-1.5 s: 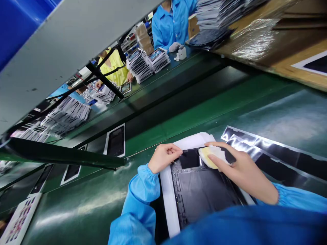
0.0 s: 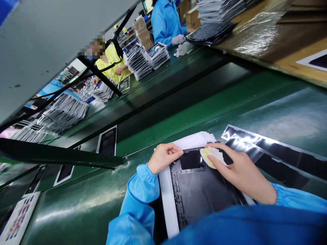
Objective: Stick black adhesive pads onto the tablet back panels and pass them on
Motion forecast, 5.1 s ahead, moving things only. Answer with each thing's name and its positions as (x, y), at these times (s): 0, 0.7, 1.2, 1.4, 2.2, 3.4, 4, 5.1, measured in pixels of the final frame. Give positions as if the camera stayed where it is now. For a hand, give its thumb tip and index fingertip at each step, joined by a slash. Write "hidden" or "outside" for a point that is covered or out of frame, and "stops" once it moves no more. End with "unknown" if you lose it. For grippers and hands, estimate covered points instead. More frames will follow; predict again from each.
yellow and white wiping tool: (214, 157) (213, 158) (212, 158) (212, 158) (209, 159) (232, 157) (249, 158) (277, 140)
black tablet back panel on white sheet: (204, 191) (204, 191) (204, 191) (204, 191) (204, 191) (204, 191) (202, 184) (226, 152)
black adhesive pad: (192, 159) (193, 160) (193, 160) (193, 160) (193, 158) (193, 158) (193, 158) (218, 115)
left hand: (183, 152)/(182, 154) (182, 156)/(182, 154) (182, 156)/(182, 155) (183, 157)/(183, 155) (172, 174)/(185, 168) (185, 171)/(195, 165) (196, 150)/(194, 149) (180, 140)/(174, 125)
right hand: (211, 158)/(207, 149) (211, 159)/(206, 150) (211, 160)/(207, 150) (210, 159)/(206, 150) (204, 160)/(201, 152) (229, 158)/(225, 148) (252, 151)/(238, 145) (281, 133)/(261, 124)

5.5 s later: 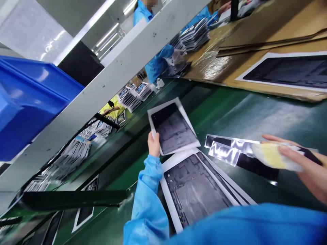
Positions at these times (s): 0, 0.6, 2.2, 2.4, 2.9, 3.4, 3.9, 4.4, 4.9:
yellow and white wiping tool: hidden hidden outside (254, 185) (232, 193) (215, 160) (204, 163) (193, 165) (193, 165)
black tablet back panel on white sheet: (173, 127) (162, 133) (154, 146) stops
black adhesive pad: hidden hidden (245, 156) (230, 159) (201, 178) (181, 169) (183, 168) (181, 172) (181, 172)
left hand: (158, 134)/(157, 131) (187, 135)/(184, 129) (240, 162)/(239, 145) (223, 167)/(222, 149) (189, 172)/(189, 167) (169, 166)/(171, 165) (170, 168)/(172, 165) (174, 170)/(177, 168) (175, 170)/(177, 168)

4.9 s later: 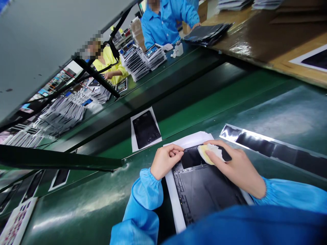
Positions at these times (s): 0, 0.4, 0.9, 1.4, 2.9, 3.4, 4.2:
yellow and white wiping tool: (212, 154) (212, 154) (211, 154) (210, 154) (210, 155) (203, 155) (238, 146)
left hand: (182, 153)/(184, 152) (182, 154)/(184, 152) (182, 154)/(184, 152) (182, 156)/(183, 152) (175, 167)/(184, 159) (177, 169)/(189, 162) (202, 164)/(207, 155)
right hand: (209, 154)/(205, 146) (208, 153)/(205, 146) (208, 154)/(204, 147) (208, 154)/(204, 147) (208, 154)/(204, 147) (199, 153)/(195, 147) (238, 141)/(227, 136)

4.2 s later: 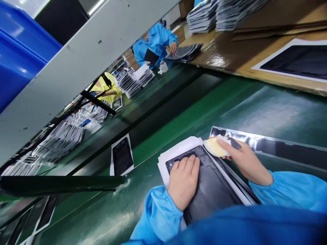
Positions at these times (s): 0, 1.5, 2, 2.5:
yellow and white wiping tool: (220, 146) hidden hidden outside
black tablet back panel on white sheet: (205, 187) hidden (179, 119) (164, 124)
black adhesive pad: (189, 160) hidden (171, 99) hidden
left hand: (194, 168)/(198, 158) (168, 144)/(154, 128) (162, 121)/(163, 122) (161, 119)/(159, 116)

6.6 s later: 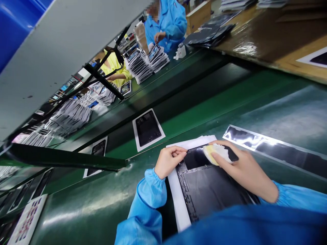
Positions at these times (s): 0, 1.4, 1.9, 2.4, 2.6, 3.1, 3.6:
left hand: (188, 153)/(187, 153) (187, 153)/(188, 153) (186, 155)/(187, 152) (186, 156)/(188, 153) (186, 156)/(188, 153) (186, 158)/(185, 155) (180, 171)/(189, 165)

